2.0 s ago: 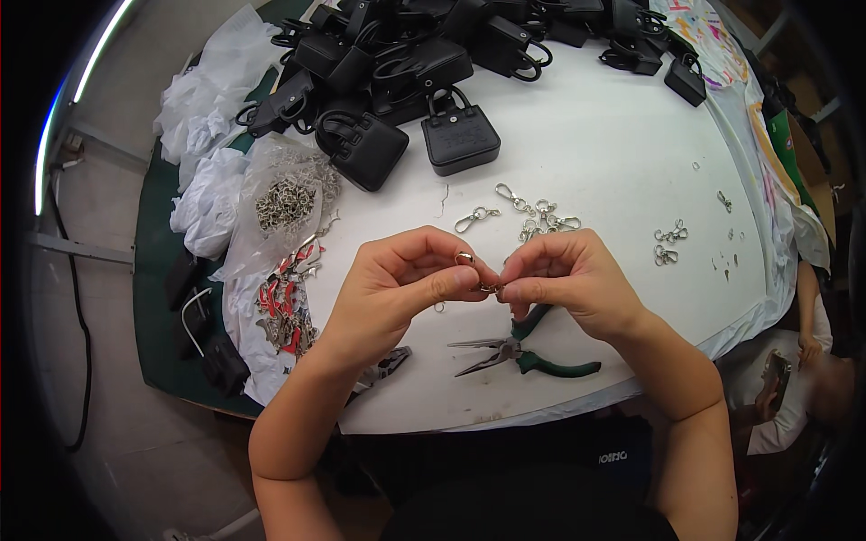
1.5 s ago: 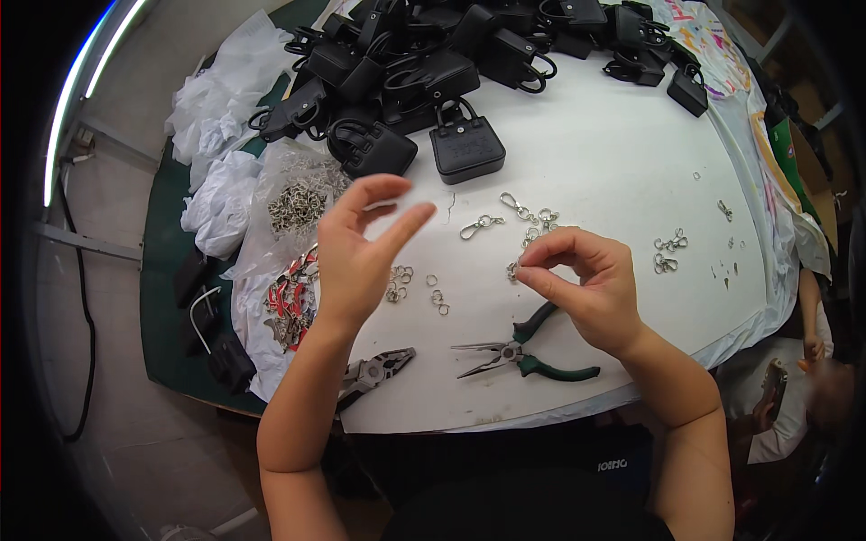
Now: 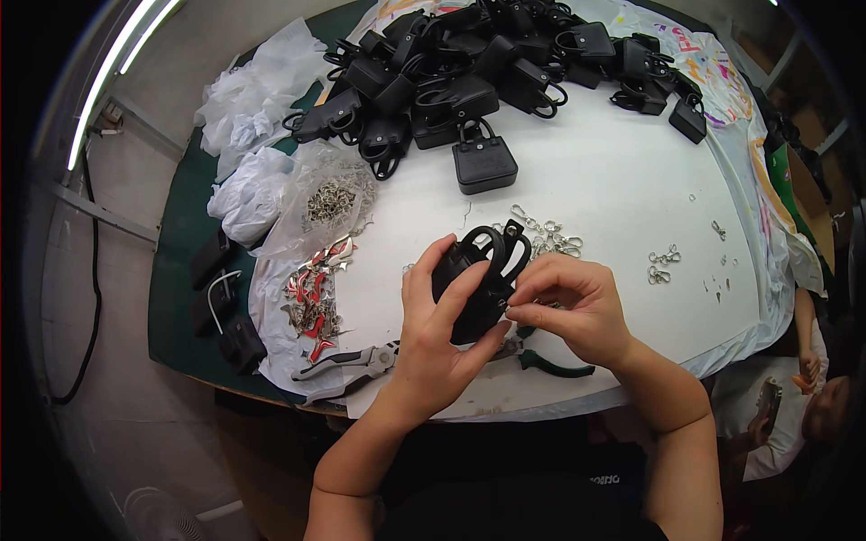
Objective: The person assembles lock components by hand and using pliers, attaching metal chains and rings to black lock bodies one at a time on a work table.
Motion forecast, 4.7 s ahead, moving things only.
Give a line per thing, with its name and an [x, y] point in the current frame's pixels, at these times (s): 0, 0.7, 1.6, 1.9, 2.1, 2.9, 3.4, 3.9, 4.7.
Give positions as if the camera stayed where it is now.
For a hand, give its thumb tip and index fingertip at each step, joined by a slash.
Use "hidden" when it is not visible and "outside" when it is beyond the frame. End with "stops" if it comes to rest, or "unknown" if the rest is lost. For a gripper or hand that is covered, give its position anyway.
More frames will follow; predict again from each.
black mini handbag: [474, 287] [466, 292] [474, 331] [439, 383] [429, 395] [417, 384] [441, 394] [432, 394] [414, 395]
gray-handled combination pliers: [372, 361] [372, 361] [372, 361] [376, 361] [373, 364] [384, 404] [382, 403] [363, 399] [367, 408]
green-handled needle-nose pliers: [525, 353] [525, 353] [525, 353] [525, 353] [525, 353] [525, 353] [525, 353] [538, 385] [507, 405]
silver swivel clasp: hidden hidden hidden hidden hidden hidden [471, 386] [441, 377] [435, 382]
small silver jump ring: [505, 308] [502, 304] hidden hidden hidden [453, 408] [445, 398] [429, 396] [428, 402]
left hand: [497, 323]/[486, 261] [494, 335]/[488, 280] [439, 400]/[403, 362] [366, 388]/[345, 375] [360, 392]/[340, 382] [329, 421]/[314, 407] [335, 426]/[313, 405] [329, 415]/[314, 369] [319, 419]/[302, 373]
right hand: [515, 313]/[514, 303] [510, 310]/[506, 301] [504, 330]/[514, 318] [484, 383]/[484, 374] [473, 397]/[467, 386] [455, 404]/[456, 396] [542, 387]/[529, 314] [551, 423]/[541, 355] [532, 439]/[526, 376]

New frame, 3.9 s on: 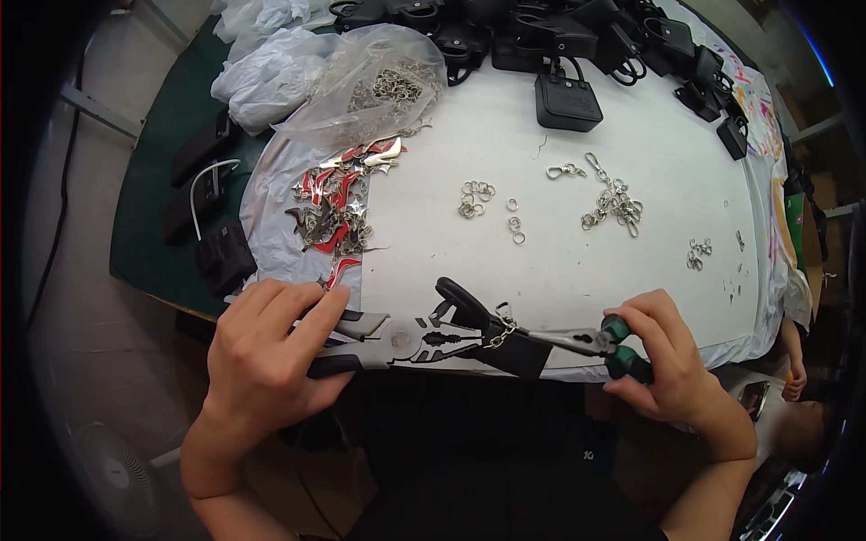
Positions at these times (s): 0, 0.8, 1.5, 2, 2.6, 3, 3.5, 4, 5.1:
black mini handbag: [503, 341] [489, 341] [499, 339] [543, 317] [540, 302] stops
gray-handled combination pliers: [382, 341] [382, 353] [404, 320] stops
green-handled needle-nose pliers: [604, 344] [588, 361] [604, 335] [592, 268] stops
silver swivel clasp: [503, 322] [503, 326] [525, 320] hidden hidden hidden hidden hidden hidden
red high-heel shoe charm with chain: hidden hidden hidden hidden [313, 229] [327, 192] [443, 166] [460, 175] [434, 187]
small silver jump ring: hidden hidden hidden hidden hidden [517, 220] [503, 250] [494, 250] [499, 242]
left hand: [340, 359]/[337, 296] [326, 364]/[323, 299] [411, 348]/[379, 292] [519, 335]/[557, 283] [314, 239]/[306, 218] [343, 224]/[335, 209] [465, 212]/[465, 188] [480, 223]/[471, 193] [453, 227]/[447, 201]
right hand: [599, 387]/[612, 311] [581, 403]/[599, 331] [600, 363]/[612, 293] [586, 290]/[597, 226] [537, 212]/[538, 201] [528, 221]/[526, 211] [515, 253]/[506, 239] [505, 257]/[510, 238] [511, 248]/[500, 229]

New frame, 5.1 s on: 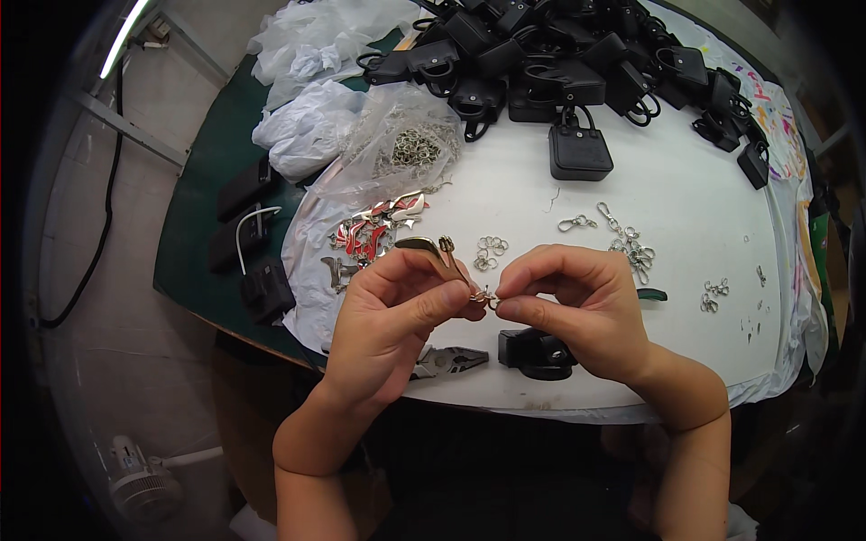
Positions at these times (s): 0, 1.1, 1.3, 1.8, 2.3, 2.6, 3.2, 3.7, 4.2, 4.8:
black mini handbag: [537, 352] [531, 368] [530, 374] [524, 383] [524, 382] [532, 383] [542, 379] [545, 364] [547, 377] [554, 368]
gray-handled combination pliers: [436, 361] [436, 361] [436, 361] [436, 361] [436, 361] [436, 361] [436, 361] [436, 361] [436, 361] [417, 353]
small silver jump ring: [494, 302] hidden hidden hidden hidden hidden [555, 386] [569, 382] [564, 391] hidden
left hand: [452, 291]/[448, 268] [533, 350]/[541, 323] [536, 358]/[541, 338] [537, 378]/[535, 352] [535, 373]/[534, 344] [542, 385]/[542, 354] [543, 395]/[543, 377] [540, 392]/[551, 385] [527, 423]/[528, 390] [403, 378]/[386, 361]
right hand: [504, 308]/[496, 290] [571, 396]/[572, 389] [550, 416]/[551, 407] [545, 372]/[550, 358] [546, 372]/[547, 352] [543, 377]/[545, 357] [560, 402]/[560, 384] [571, 390]/[577, 380] [570, 388]/[577, 380] [552, 399]/[561, 387]

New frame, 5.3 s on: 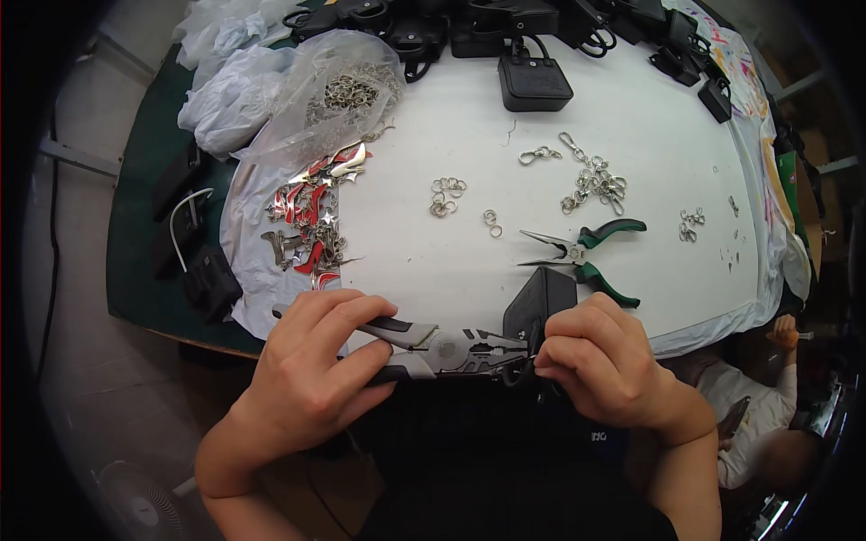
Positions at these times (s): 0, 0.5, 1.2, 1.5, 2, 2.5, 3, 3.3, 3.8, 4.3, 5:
black mini handbag: [537, 314] [531, 314] [531, 317] [531, 320] [532, 326] [507, 341] [495, 335] [487, 312] [488, 310] [511, 322] [248, 466]
gray-handled combination pliers: [422, 352] [429, 360] [420, 362] [421, 372] [422, 376] [398, 377] [384, 376] [387, 360] [398, 351] [404, 310] [401, 314]
green-handled needle-nose pliers: [578, 253] [578, 253] [578, 253] [578, 253] [578, 253] [626, 289] [596, 368] [598, 361] [600, 353] [625, 352] [597, 249]
red high-heel shoe charm with chain: hidden hidden hidden hidden [564, 360] [543, 347] [537, 347] [538, 318] [540, 313] [561, 322] [270, 456]
small silver jump ring: hidden [521, 365] [524, 371] [525, 373] [526, 377] [500, 381] [490, 377] [502, 351] [508, 346] hidden hidden
left hand: [373, 390]/[374, 356] [367, 401]/[376, 363] [364, 410]/[360, 363] [365, 423]/[354, 380] [370, 418]/[367, 380] [347, 407]/[347, 356] [341, 402]/[350, 345] [350, 387]/[356, 323] [356, 380]/[368, 309] [424, 349]/[402, 288] [258, 493]/[275, 440]
right hand: [536, 364]/[547, 349] [530, 373]/[537, 353] [529, 375]/[535, 353] [530, 379]/[537, 362] [566, 375]/[582, 320] [619, 307]/[628, 240] [596, 406]/[608, 319] [586, 405]/[609, 323] [593, 394]/[609, 314] [619, 393]/[636, 307] [560, 267]/[558, 225]

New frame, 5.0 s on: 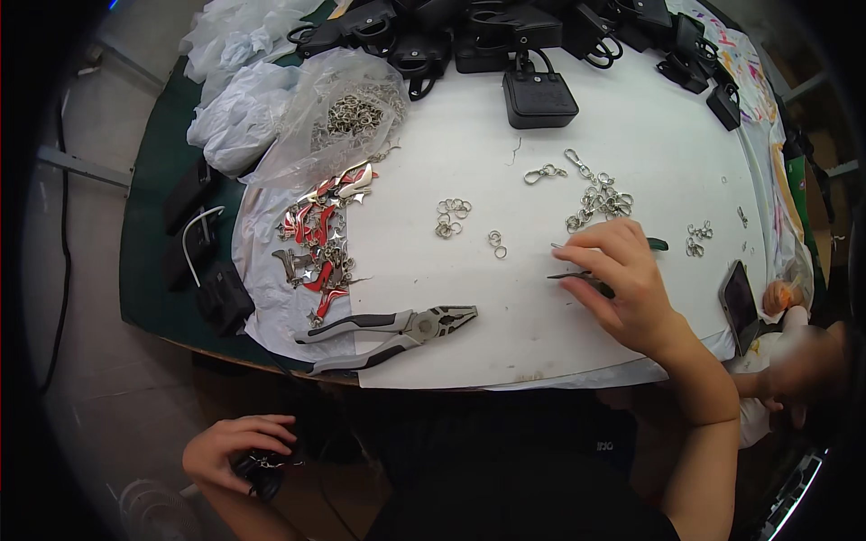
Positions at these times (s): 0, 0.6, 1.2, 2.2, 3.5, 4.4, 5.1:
black mini handbag: [539, 97] [539, 97] [539, 97] [539, 97] [539, 97] [552, 231] [533, 290]
silver swivel clasp: [545, 173] [545, 173] [556, 226] [539, 268] hidden hidden hidden
small silver jump ring: hidden [579, 221] [576, 224] [551, 248] [588, 237] [583, 260] hidden
left hand: [269, 496]/[287, 447] [483, 272]/[486, 235] [557, 201]/[551, 198] [547, 276]/[538, 236] [549, 117]/[513, 90] [555, 293]/[568, 218] [455, 363]/[451, 340]
right hand: [566, 285]/[564, 244] [586, 208]/[590, 205] [590, 222]/[581, 211] [558, 259]/[558, 245] [581, 245]/[598, 230] [585, 270]/[594, 255] [570, 283]/[584, 278]

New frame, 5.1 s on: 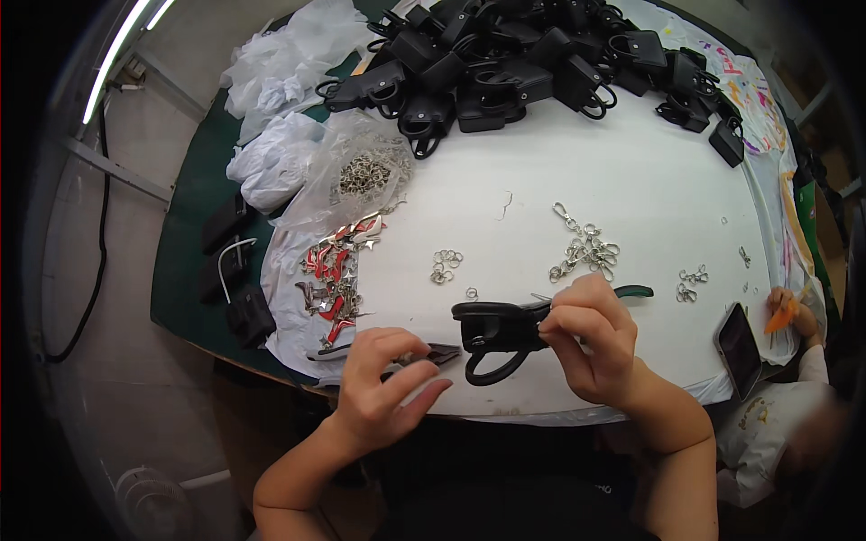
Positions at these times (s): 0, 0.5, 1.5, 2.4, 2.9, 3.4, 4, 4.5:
black mini handbag: [501, 331] [488, 387] [471, 395] [448, 389] [444, 404] [485, 392] [467, 388] [489, 376]
gray-handled combination pliers: [406, 358] [386, 347] [405, 396] [373, 395] [374, 400] [376, 385] [379, 352] [379, 352]
green-handled needle-nose pliers: [604, 300] [604, 300] [604, 300] [548, 399] [550, 410] [584, 393] [580, 375] [578, 334]
silver swivel clasp: hidden hidden hidden [469, 373] [471, 381] [516, 368] [500, 367] hidden
small silver jump ring: hidden hidden [498, 396] [458, 398] [464, 402] hidden hidden hidden
left hand: [442, 392]/[435, 370] [387, 376]/[365, 364] [363, 423]/[353, 401] [336, 415]/[346, 363] [338, 416]/[345, 366] [367, 413]/[350, 365] [466, 419]/[459, 354] [465, 409]/[491, 334]
right hand: [537, 326]/[545, 323] [515, 381]/[517, 371] [503, 409]/[507, 386] [562, 426]/[574, 354] [554, 449]/[568, 381] [583, 435]/[601, 363] [581, 406]/[587, 345] [561, 298]/[559, 265]

